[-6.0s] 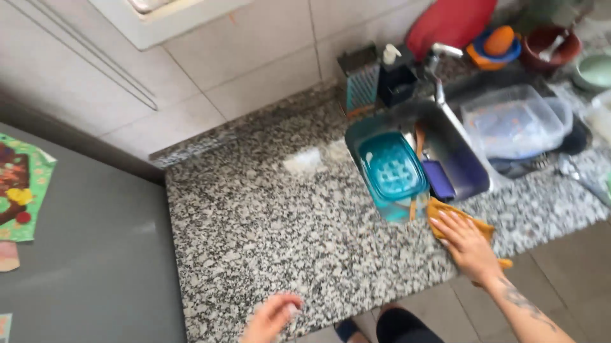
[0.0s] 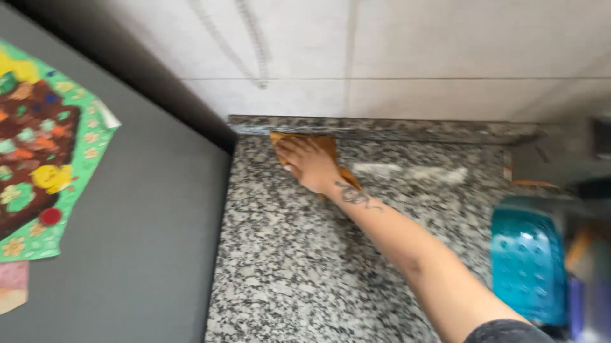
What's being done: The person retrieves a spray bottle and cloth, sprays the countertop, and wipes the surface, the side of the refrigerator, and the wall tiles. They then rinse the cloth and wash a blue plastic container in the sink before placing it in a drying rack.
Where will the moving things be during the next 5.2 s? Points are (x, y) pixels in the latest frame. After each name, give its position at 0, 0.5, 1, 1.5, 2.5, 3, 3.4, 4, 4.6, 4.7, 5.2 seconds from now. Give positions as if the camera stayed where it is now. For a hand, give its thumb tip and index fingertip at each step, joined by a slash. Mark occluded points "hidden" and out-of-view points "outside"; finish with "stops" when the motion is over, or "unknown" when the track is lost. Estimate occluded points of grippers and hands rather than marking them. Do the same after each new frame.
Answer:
orange cloth: (313, 154) (490, 244) outside outside outside outside outside outside outside outside outside
right hand: (287, 169)/(277, 152) (452, 218)/(471, 198) outside outside outside outside outside outside outside outside outside

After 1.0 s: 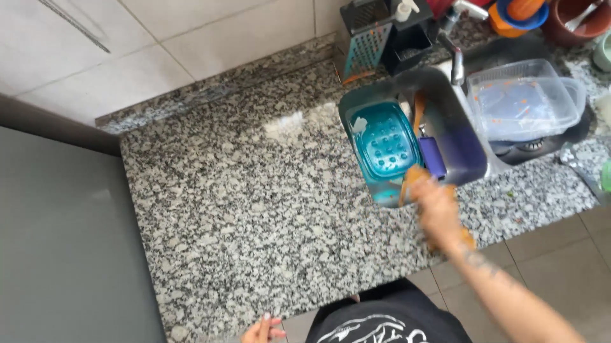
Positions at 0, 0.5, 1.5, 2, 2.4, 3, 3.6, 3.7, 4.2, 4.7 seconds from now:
orange cloth: (432, 202) (312, 235) (537, 152) (529, 136) (559, 141) (593, 177) (538, 157) (542, 156) (526, 197) (553, 201)
right hand: (427, 195)/(407, 182) (303, 243)/(287, 242) (516, 181)/(490, 175) (510, 126)/(505, 119) (565, 110)/(563, 85) (521, 159)/(516, 149) (589, 120)/(579, 117) (596, 119)/(585, 116) outside (601, 249)/(582, 232)

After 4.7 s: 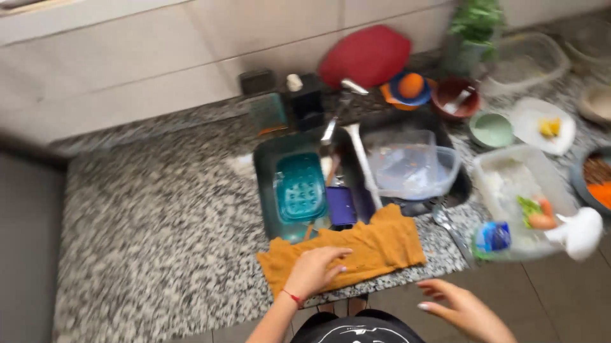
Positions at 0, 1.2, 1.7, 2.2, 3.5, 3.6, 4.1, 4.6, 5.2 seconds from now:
orange cloth: (351, 252) hidden hidden (296, 240) stops
purple and white drying rack: hidden hidden hidden hidden (187, 217) (193, 215) (198, 197) (191, 191) (179, 187)
white cutlery holder: hidden hidden hidden hidden (106, 143) (125, 140) (85, 140) (77, 143) (206, 115)
right hand: (423, 306)/(417, 289) (68, 205)/(51, 198) (87, 209)/(74, 205) (64, 256)/(49, 254) (222, 225)/(232, 204) (228, 223)/(242, 207) (242, 192)/(247, 185) (229, 186)/(235, 177) (227, 184)/(233, 172)

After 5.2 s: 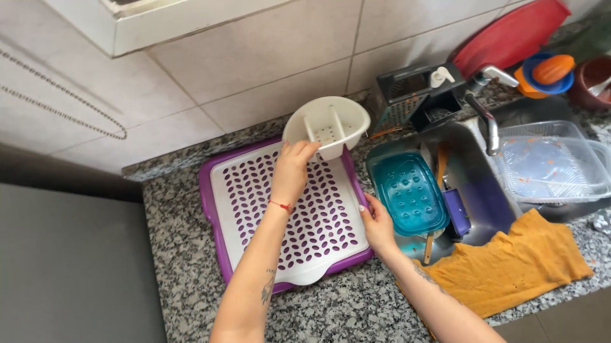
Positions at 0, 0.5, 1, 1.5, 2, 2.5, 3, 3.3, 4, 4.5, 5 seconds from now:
orange cloth: (506, 267) (506, 267) (506, 267) (506, 267) (506, 267) (522, 268) (525, 265) (537, 265) (497, 266) stops
purple and white drying rack: (284, 212) (281, 220) (280, 215) (288, 212) (294, 214) (305, 211) stops
white cutlery holder: (327, 127) (327, 136) (326, 144) (335, 137) stops
teal plastic container lid: (409, 193) (409, 193) (409, 193) (409, 193) (409, 193) (409, 193) (409, 193) (409, 193) (416, 178) (420, 170) (441, 191)
left hand: (306, 155)/(319, 145) (311, 160)/(325, 155) (308, 173)/(323, 166) (231, 251)/(213, 232) (337, 280)/(333, 263) (492, 313)/(499, 308) (510, 311)/(507, 307) (520, 269)/(514, 269) (466, 216)/(463, 189) (447, 196)/(451, 178) (534, 273)/(541, 259)
right hand: (360, 209)/(362, 193) (351, 215)/(354, 200) (353, 213)/(356, 198) (367, 206)/(367, 193) (488, 269)/(483, 260) (605, 283)/(591, 260) (602, 238)/(603, 243) outside (551, 221)/(545, 217) outside outside

